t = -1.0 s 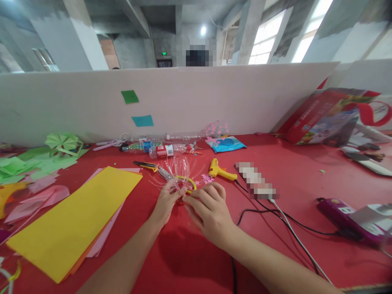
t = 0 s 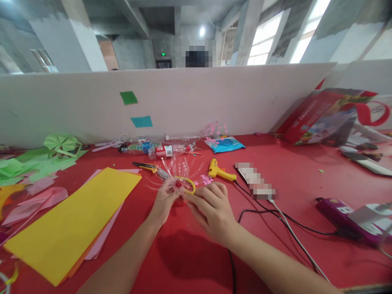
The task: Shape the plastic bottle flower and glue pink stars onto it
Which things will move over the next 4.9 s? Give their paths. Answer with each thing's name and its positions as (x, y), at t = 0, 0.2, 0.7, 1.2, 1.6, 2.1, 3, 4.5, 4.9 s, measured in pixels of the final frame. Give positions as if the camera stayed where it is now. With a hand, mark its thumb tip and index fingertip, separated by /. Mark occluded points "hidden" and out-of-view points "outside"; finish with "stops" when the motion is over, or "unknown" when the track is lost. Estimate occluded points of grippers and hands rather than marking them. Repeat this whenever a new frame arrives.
left hand: (185, 188)/(182, 182) (185, 189)/(182, 183) (186, 189)/(184, 183) (188, 193)/(188, 184) stops
right hand: (191, 202)/(184, 199) (200, 198)/(191, 196) (205, 187)/(197, 189) (198, 190)/(192, 191) (196, 190)/(192, 191) (191, 196)/(188, 199) (191, 194)/(189, 197) (192, 194)/(191, 196) (191, 197)/(188, 200)

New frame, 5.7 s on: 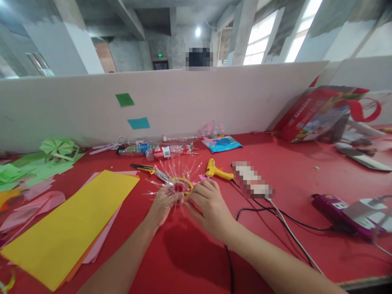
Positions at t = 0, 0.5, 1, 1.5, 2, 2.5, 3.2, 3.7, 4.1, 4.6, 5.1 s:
right hand: (186, 199)/(185, 204) (188, 200)/(184, 202) (199, 188)/(193, 189) (193, 193)/(192, 196) (188, 196)/(189, 201) (188, 197)/(189, 203) (187, 199)/(185, 201) (200, 186)/(193, 188) (195, 189)/(191, 189) (189, 195)/(187, 199) (187, 198)/(189, 206)

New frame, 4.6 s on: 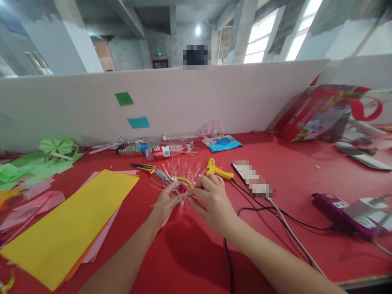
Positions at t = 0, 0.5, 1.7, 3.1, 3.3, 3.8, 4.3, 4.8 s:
right hand: (189, 195)/(187, 198) (187, 198)/(189, 206) (200, 186)/(194, 191) (188, 195)/(187, 198) (188, 194)/(187, 199) (189, 193)/(188, 197) (188, 195)/(187, 198) (207, 186)/(199, 183)

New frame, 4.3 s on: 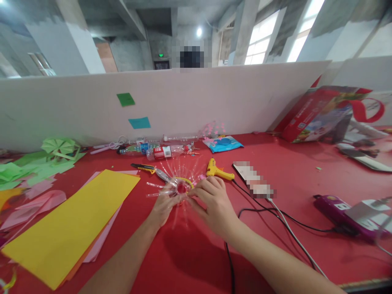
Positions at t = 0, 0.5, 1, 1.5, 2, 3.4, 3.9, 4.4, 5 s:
clear plastic bottle flower with red cap: (181, 188) (182, 188) (182, 187) (175, 180) (165, 176) (171, 182) (167, 180) stops
left hand: (186, 194)/(186, 183) (187, 194)/(186, 183) (185, 193)/(185, 181) (179, 186)/(175, 171) (172, 180)/(167, 171) (179, 189)/(174, 182) (174, 186)/(172, 178) stops
right hand: (189, 196)/(188, 198) (208, 186)/(201, 183) (207, 183)/(198, 182) (206, 174)/(198, 173) (193, 165)/(184, 166) (204, 179)/(201, 186) (185, 170)/(181, 174) (177, 178)/(172, 172) (178, 178)/(174, 178)

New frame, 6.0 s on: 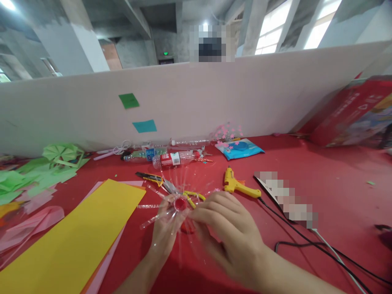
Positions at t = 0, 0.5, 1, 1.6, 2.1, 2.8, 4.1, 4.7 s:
right hand: (200, 220)/(187, 223) (200, 199)/(199, 200) (199, 200)/(194, 200) (195, 206)/(186, 205) (195, 203)/(191, 209) (209, 195)/(204, 201) (192, 209)/(188, 209) (187, 216)/(184, 211)

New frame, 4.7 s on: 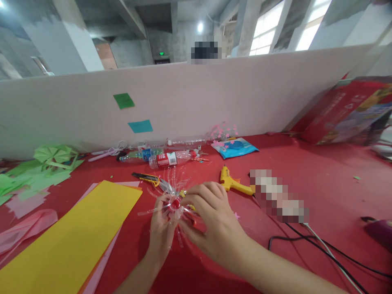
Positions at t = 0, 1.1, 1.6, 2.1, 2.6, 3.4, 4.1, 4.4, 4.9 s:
clear plastic bottle flower with red cap: (175, 204) (178, 206) (175, 201) (171, 197) (174, 198) (179, 199) (183, 200) (195, 200) (198, 205)
left hand: (181, 210)/(173, 198) (183, 209)/(176, 200) (183, 205)/(174, 197) (179, 202)/(171, 196) (178, 202)/(171, 192) (180, 208)/(177, 196) (182, 206)/(182, 196) (195, 207)/(193, 195) (194, 210)/(194, 202)
right hand: (182, 215)/(180, 209) (191, 200)/(192, 206) (209, 185)/(210, 191) (217, 200)/(212, 201) (212, 203)/(205, 204) (227, 203)/(219, 202) (227, 193)/(218, 196) (225, 192)/(218, 193) (220, 199)/(217, 193)

